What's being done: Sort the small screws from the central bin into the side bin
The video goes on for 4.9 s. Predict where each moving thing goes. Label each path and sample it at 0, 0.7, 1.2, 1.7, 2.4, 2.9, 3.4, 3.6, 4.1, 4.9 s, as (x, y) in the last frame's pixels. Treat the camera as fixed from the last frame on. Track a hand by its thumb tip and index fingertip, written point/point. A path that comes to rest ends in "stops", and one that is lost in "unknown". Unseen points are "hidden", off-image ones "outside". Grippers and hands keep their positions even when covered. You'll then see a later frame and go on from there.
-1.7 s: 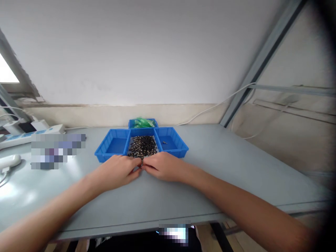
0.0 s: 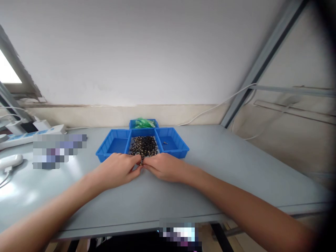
left hand: (140, 167)/(135, 169) (139, 169)/(135, 173) (140, 170)/(137, 174) (139, 172)/(136, 176) (137, 167)/(133, 170) (135, 174)/(119, 187) (128, 197)/(129, 190) (137, 206)/(132, 185) (141, 174)/(129, 188) (143, 174)/(136, 180)

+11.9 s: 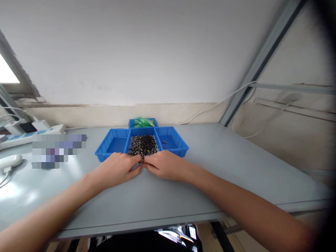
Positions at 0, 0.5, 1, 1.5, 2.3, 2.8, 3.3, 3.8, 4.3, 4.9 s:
left hand: (141, 167)/(136, 169) (140, 166)/(136, 168) (140, 166)/(137, 168) (139, 166)/(137, 168) (140, 164)/(135, 169) (133, 166)/(130, 175) stops

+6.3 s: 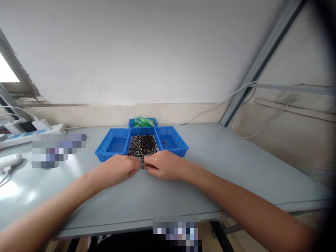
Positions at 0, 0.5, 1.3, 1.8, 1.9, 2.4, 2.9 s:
left hand: (130, 167)/(129, 176) (130, 167)/(130, 176) (133, 171)/(127, 180) (142, 171)/(138, 171) (141, 169)/(137, 172) (141, 165)/(138, 168) (142, 165)/(135, 171)

